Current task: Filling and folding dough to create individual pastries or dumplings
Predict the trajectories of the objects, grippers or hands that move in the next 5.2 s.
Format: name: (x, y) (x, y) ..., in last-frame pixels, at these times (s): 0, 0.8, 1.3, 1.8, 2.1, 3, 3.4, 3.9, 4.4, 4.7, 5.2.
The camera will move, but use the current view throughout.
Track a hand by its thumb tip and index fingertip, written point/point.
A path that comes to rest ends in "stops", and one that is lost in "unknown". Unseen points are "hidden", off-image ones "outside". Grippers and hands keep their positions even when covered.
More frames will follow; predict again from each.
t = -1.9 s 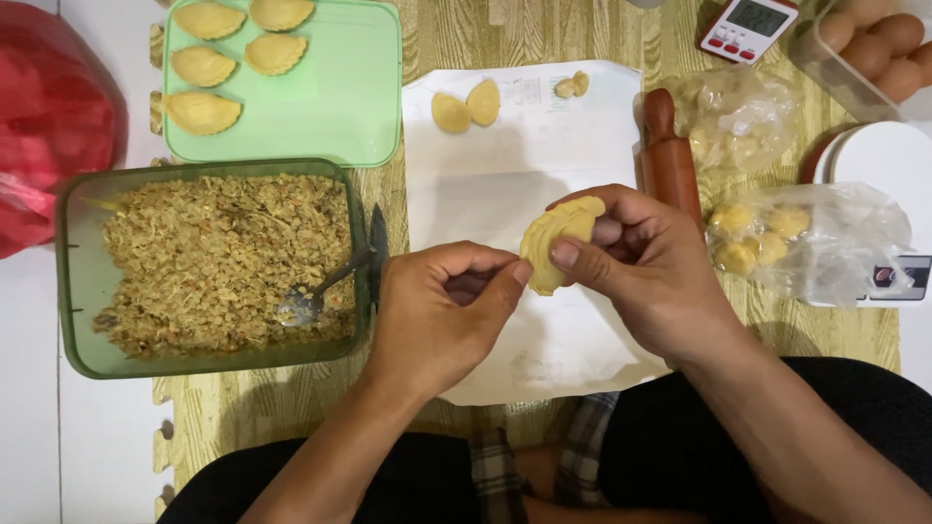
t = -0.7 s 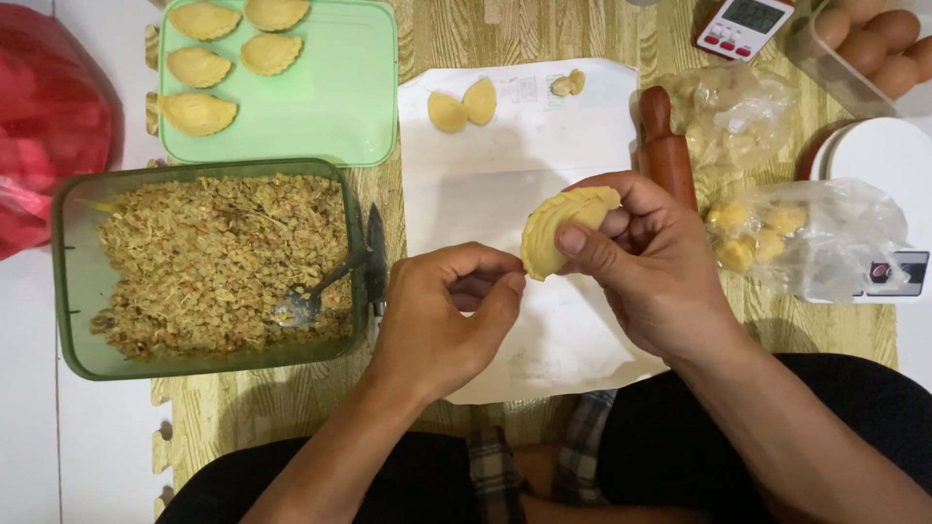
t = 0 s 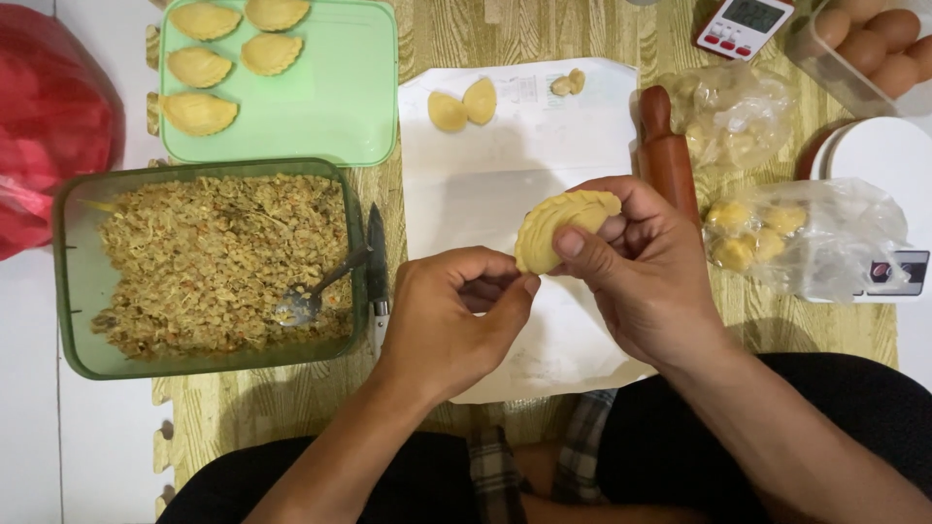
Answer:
crimped half-moon pastry: (559, 227) (555, 247) (531, 273) (519, 250) (521, 250) (539, 246) (543, 245) (534, 241) (528, 261) (440, 239) (212, 60)
left hand: (526, 286)/(530, 288) (490, 256)/(500, 226) (518, 277)/(511, 246) (503, 258)/(482, 236) (506, 263)/(487, 237) (490, 252)/(499, 239) (467, 246)/(495, 247) (503, 259)/(500, 228) (512, 264)/(508, 237) (429, 190)/(424, 176) (285, 141)/(280, 125)
right hand: (573, 242)/(570, 203) (560, 259)/(550, 221) (615, 217)/(561, 221) (578, 246)/(562, 238) (585, 237)/(561, 227) (565, 262)/(557, 226) (567, 258)/(559, 225) (595, 216)/(563, 207) (552, 270)/(548, 209) (486, 256)/(493, 217) (325, 136)/(351, 103)

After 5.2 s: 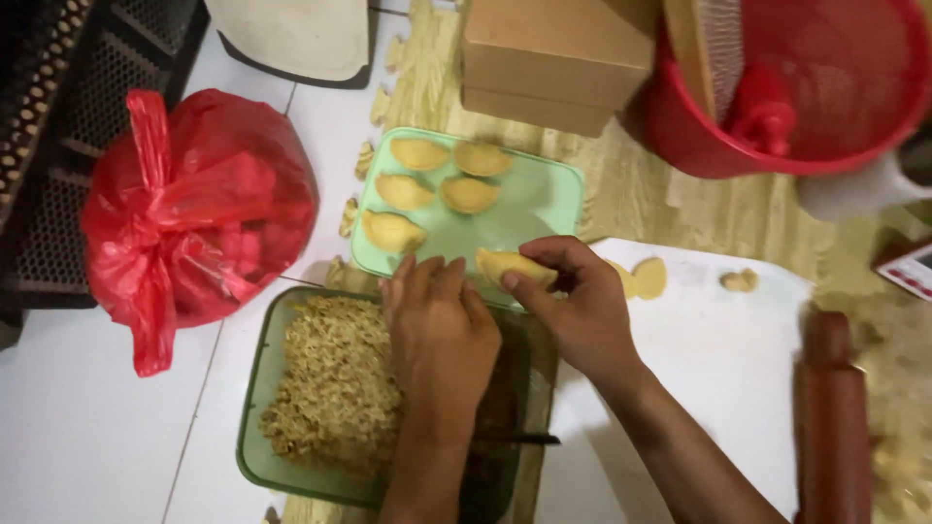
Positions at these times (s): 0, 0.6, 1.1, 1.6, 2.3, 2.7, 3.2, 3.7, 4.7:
crimped half-moon pastry: (513, 269) (460, 211) (449, 205) (441, 210) (556, 276) stops
round yellow dough piece: (648, 278) (648, 278) (648, 278) (648, 278) (683, 272) (775, 295) (751, 364) (768, 460) (777, 519)
left hand: (470, 283)/(463, 264) (473, 296)/(465, 269) (469, 296)/(460, 261) (474, 283)/(464, 252) (722, 418)/(725, 413) (764, 443)/(740, 436) (735, 363)/(689, 332) (756, 443)/(704, 405) (755, 489)/(717, 450)
right hand: (501, 282)/(525, 254) (476, 263)/(490, 235) (474, 259)/(485, 232) (471, 258)/(480, 226) (675, 282)/(687, 270) (746, 293)/(792, 265) (726, 365)/(740, 334) (742, 494)/(759, 396) outside/(755, 464)

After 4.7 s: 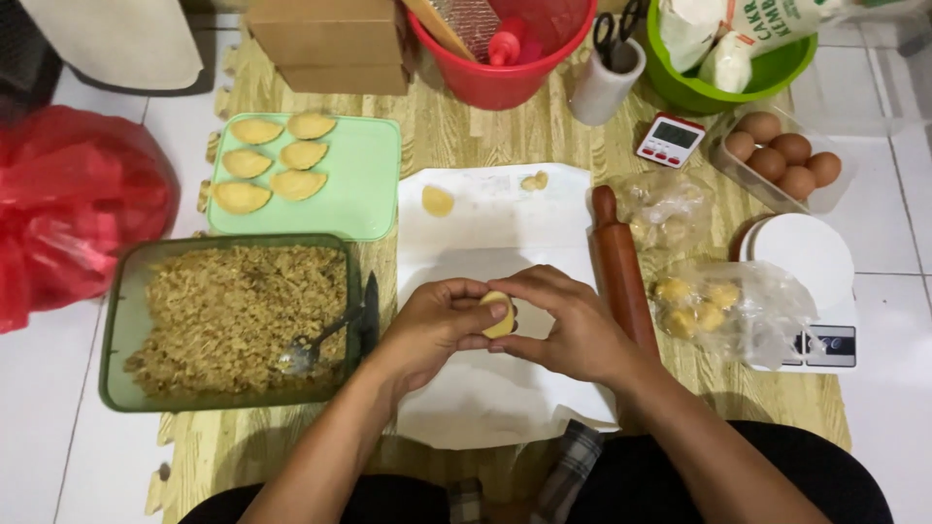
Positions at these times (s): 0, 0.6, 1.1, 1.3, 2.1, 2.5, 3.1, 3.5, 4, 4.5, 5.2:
round yellow dough piece: (498, 313) (502, 303) (499, 306) (501, 302) (507, 306) (492, 282) (527, 352) (550, 411) (517, 326) (495, 294) (495, 294)
left hand: (503, 309)/(495, 300) (493, 291)/(500, 283) (488, 279)/(495, 288) (499, 297)/(497, 282) (497, 297)/(509, 279) (485, 284)/(481, 262) (522, 351)/(541, 316) (543, 411)/(566, 375) (530, 337)/(513, 308) (475, 313)/(476, 276) (455, 313)/(459, 269)
right hand: (496, 349)/(489, 283) (503, 347)/(502, 266) (501, 328)/(499, 278) (506, 330)/(502, 270) (543, 318)/(532, 317) (545, 310)/(567, 313) (579, 315)/(580, 308) (586, 342)/(585, 334) (540, 343)/(524, 315) (598, 309)/(632, 266) (514, 322)/(526, 281)

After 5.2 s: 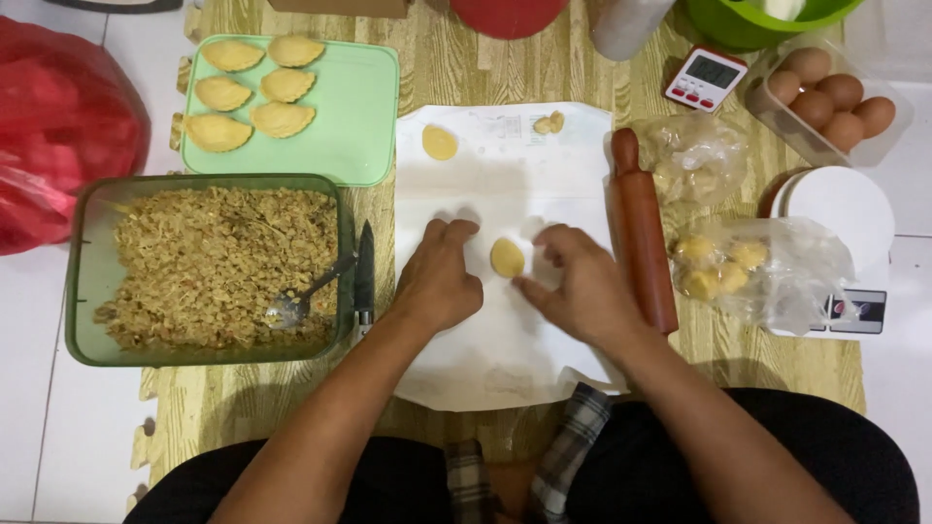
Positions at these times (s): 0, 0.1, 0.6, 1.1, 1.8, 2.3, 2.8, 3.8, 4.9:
wooden rolling pin: (642, 250) (642, 250) (642, 250) (642, 250) (642, 250) (642, 250) (642, 250) (586, 255) (579, 252)
left hand: (462, 275)/(466, 226) (456, 274)/(460, 227) (455, 272)/(461, 227) (454, 272)/(460, 229) (485, 266)/(480, 233) (500, 280)/(491, 256) (480, 276)/(482, 239) (488, 282)/(488, 223) (512, 289)/(506, 249)
right hand: (527, 286)/(541, 240) (505, 288)/(523, 236) (512, 282)/(541, 237) (509, 272)/(533, 249) (538, 272)/(554, 263) (540, 275)/(548, 270) (566, 258)/(574, 254) (562, 273)/(588, 226) (554, 268)/(577, 213)

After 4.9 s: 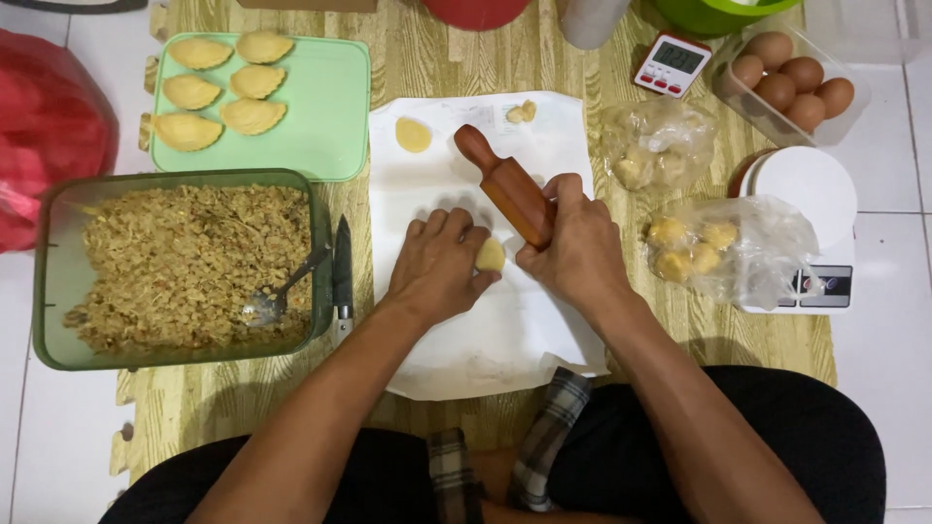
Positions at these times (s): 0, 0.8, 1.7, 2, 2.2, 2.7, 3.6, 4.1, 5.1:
round yellow dough piece: (489, 256) (486, 240) (486, 240) (486, 240) (486, 240) (486, 240) (515, 257) (517, 262) (500, 258)
wooden rolling pin: (548, 231) (534, 239) (514, 238) (506, 242) (509, 255) (514, 253) (520, 310) (521, 310) (516, 258)
left hand: (490, 276)/(482, 236) (469, 206)/(462, 198) (467, 214)/(457, 219) (472, 221)/(452, 215) (482, 260)/(461, 238) (484, 247)/(463, 238) (492, 232)/(483, 214) (483, 250)/(463, 224) (480, 215)/(463, 225)
right hand: (529, 253)/(550, 198) (530, 267)/(528, 207) (530, 240)/(533, 219) (523, 251)/(528, 219) (523, 277)/(528, 239) (529, 274)/(530, 232) (549, 340)/(538, 289) (549, 337)/(537, 291) (526, 257)/(539, 238)

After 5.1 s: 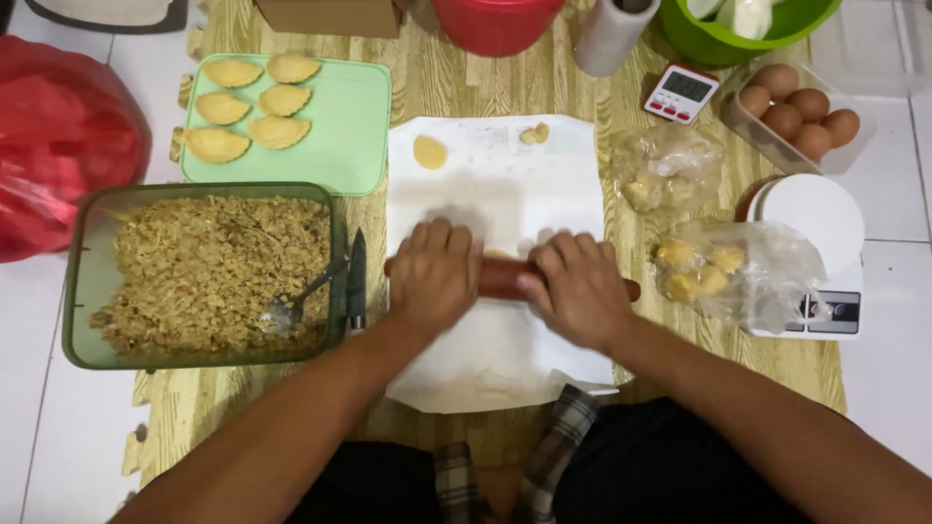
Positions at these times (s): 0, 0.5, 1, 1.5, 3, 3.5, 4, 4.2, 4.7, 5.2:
round yellow dough piece: (497, 256) (497, 256) (497, 256) (507, 289) (509, 254) (511, 237) (499, 239) (499, 242) (493, 244) (471, 242)
wooden rolling pin: (511, 279) (510, 255) (519, 322) (538, 398) stops
left hand: (478, 238)/(462, 247) (463, 213)/(451, 242) (495, 345)/(458, 276) (467, 301)/(456, 270) (482, 239)/(501, 243) (504, 262)/(514, 226) (469, 224)/(504, 214) (476, 235)/(508, 216) (501, 265)/(502, 224) (477, 257)/(477, 230)
right hand: (522, 279)/(535, 262) (520, 216)/(534, 217) (536, 345)/(531, 290) (529, 272)/(522, 254) (545, 255)/(536, 231) (554, 251)/(549, 224) (572, 254)/(560, 192) (541, 250)/(532, 225) (519, 254)/(524, 232) (569, 188)/(561, 175)

